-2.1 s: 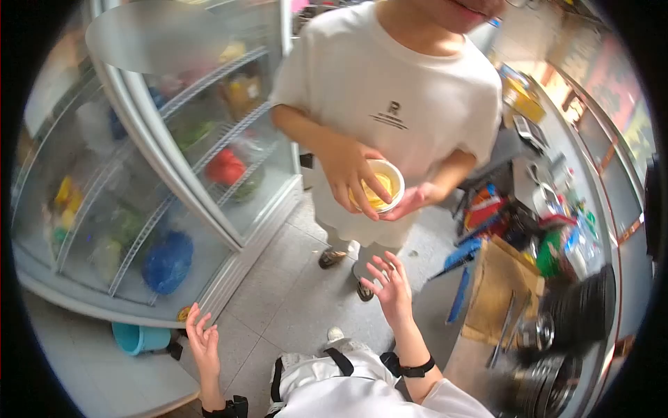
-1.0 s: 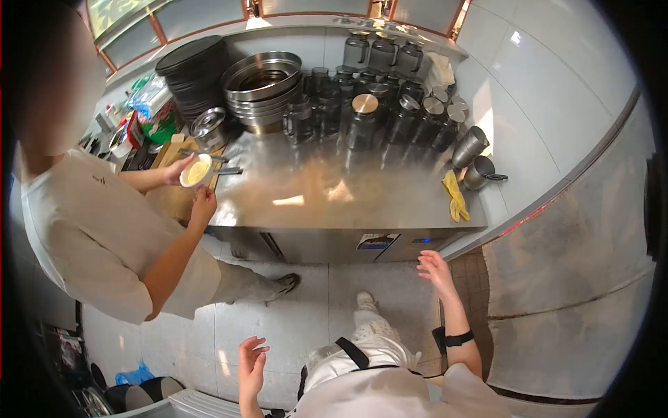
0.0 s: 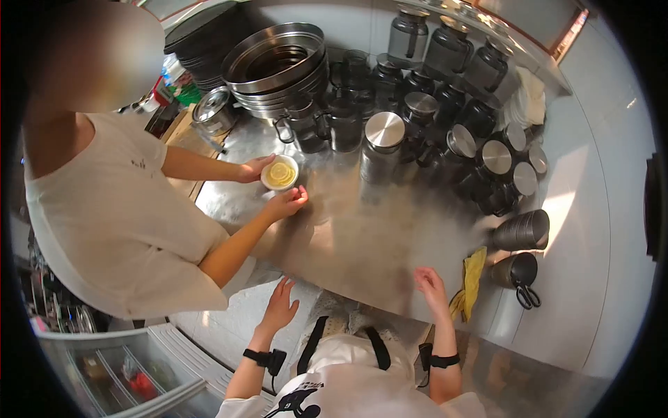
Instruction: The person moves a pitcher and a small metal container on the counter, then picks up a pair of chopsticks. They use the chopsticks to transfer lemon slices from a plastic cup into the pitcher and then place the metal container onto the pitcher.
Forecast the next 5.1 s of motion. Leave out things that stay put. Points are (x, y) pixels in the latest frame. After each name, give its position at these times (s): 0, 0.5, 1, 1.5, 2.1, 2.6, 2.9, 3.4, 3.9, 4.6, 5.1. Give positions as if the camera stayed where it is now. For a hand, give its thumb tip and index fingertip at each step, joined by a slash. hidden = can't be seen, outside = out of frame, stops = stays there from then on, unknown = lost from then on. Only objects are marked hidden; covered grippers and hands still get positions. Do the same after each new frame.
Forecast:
dark translucent pitcher: (480, 180) (480, 180) (480, 180) (480, 180) (480, 180) (480, 180) (480, 180) (480, 180) (417, 204) (397, 237) (393, 235)
small round metal container lid: (497, 157) (497, 157) (497, 157) (497, 157) (497, 157) (497, 157) (497, 157) (497, 157) (436, 190) (423, 231) (421, 232)
left hand: (297, 303)/(294, 282) (295, 284)/(287, 256) (297, 288)/(289, 257) (296, 286)/(287, 257) (300, 289)/(288, 258) (302, 287)/(291, 260) (303, 287)/(290, 259) (303, 289)/(290, 259) (331, 274)/(334, 245) (420, 246)/(436, 203) (413, 243)/(429, 206)
right hand: (419, 275)/(417, 270) (428, 276)/(427, 270) (471, 277)/(470, 273) (480, 255)/(479, 249) (420, 303)/(434, 285) (459, 234)/(476, 221) (447, 220)/(462, 202) (437, 220)/(448, 208) (417, 209)/(404, 219) (424, 267)/(421, 281) (424, 265)/(421, 281)

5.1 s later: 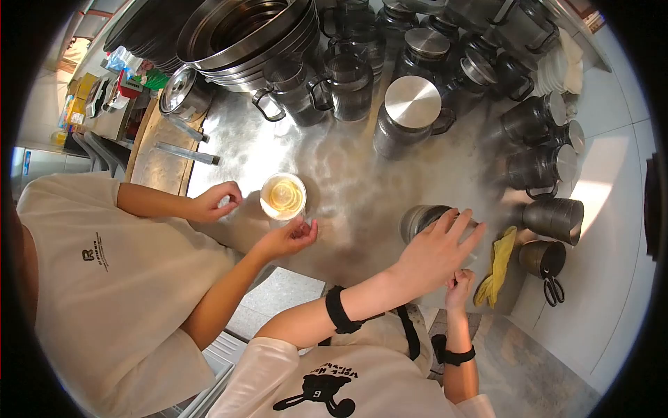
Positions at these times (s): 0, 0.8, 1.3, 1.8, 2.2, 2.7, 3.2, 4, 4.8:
dark translucent pitcher: (420, 223) (428, 222) (433, 227) (437, 232) stops
small round metal container lid: (459, 238) (457, 237) (461, 243) (371, 226) (368, 235) (371, 239) stops
left hand: (454, 266)/(479, 226) (460, 251)/(485, 238) (462, 271)/(496, 236) (351, 218)/(377, 209) (351, 227)/(370, 225) (352, 232)/(366, 229) (361, 239)/(370, 237) (354, 240)/(360, 233) (355, 245)/(355, 235)

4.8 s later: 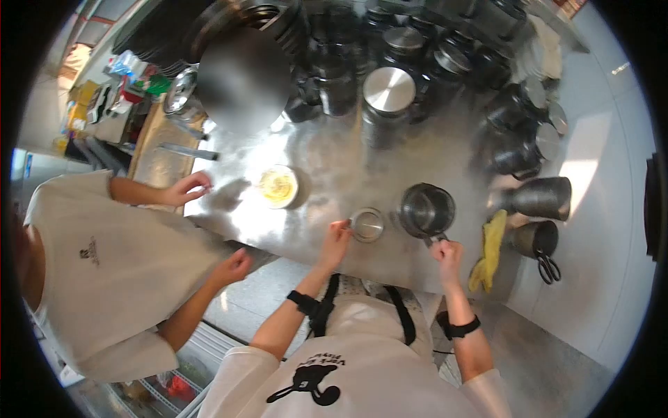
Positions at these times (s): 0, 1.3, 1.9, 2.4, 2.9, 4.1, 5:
left hand: (346, 231)/(346, 221) (256, 290)/(258, 286) (185, 236)/(173, 225) (158, 206)/(161, 197) (212, 200)/(203, 177) (240, 222)/(221, 200) (245, 228)/(234, 206)
right hand: (442, 241)/(444, 260) (360, 271)/(359, 255) (312, 205)/(315, 188) (266, 183)/(274, 173) (319, 204)/(325, 181) (379, 225)/(379, 219) (342, 214)/(340, 207)

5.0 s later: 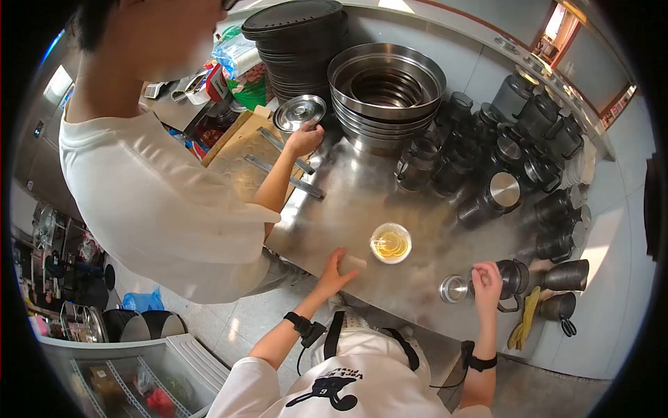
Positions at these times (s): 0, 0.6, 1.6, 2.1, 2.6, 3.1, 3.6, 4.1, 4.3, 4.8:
right hand: (474, 273)/(476, 268) (443, 267)/(443, 263) (521, 302)/(515, 303) unknown

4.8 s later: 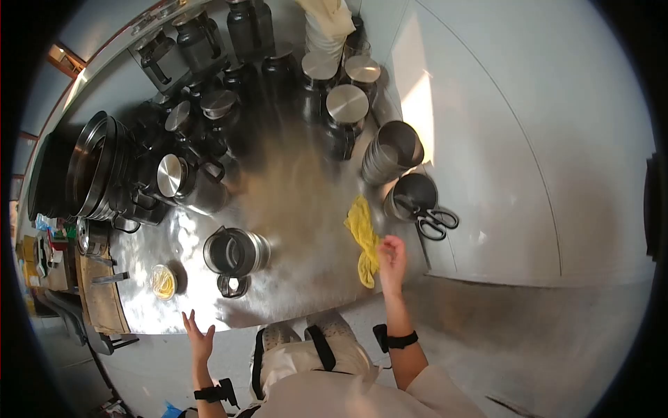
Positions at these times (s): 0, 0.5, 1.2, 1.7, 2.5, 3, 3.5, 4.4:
left hand: (212, 329)/(192, 310) (192, 329)/(174, 314) (187, 251)/(165, 232) (194, 201)/(167, 181) (183, 207)/(166, 187) (201, 211)/(173, 185) (146, 217)/(133, 214) (157, 223)/(149, 208)
right hand: (379, 248)/(386, 239) (335, 174)/(352, 159) (346, 145)/(349, 149) (329, 259)/(342, 244) (307, 261)/(316, 247) (319, 262)/(326, 250) (298, 249)/(304, 237) (149, 223)/(153, 209)

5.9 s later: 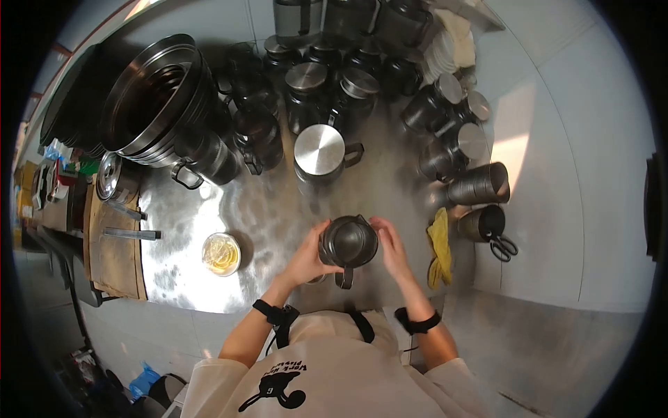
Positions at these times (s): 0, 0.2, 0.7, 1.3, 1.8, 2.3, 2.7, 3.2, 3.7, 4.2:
left hand: (342, 269)/(326, 220) (342, 272)/(327, 222) (345, 272)/(328, 226) (348, 268)/(325, 225) (315, 288)/(312, 253) (272, 321)/(270, 317) (255, 335)/(251, 325) (246, 320)/(241, 301) (266, 325)/(267, 310) (244, 328)/(239, 315)
right hand: (380, 230)/(373, 220) (392, 162)/(398, 144) (346, 100)/(358, 69) (401, 140)/(403, 112) (437, 285)/(441, 268) (411, 327)/(421, 311) (423, 366)/(426, 356) (419, 369)/(424, 359) (411, 383)/(414, 374) (352, 331)/(347, 320)

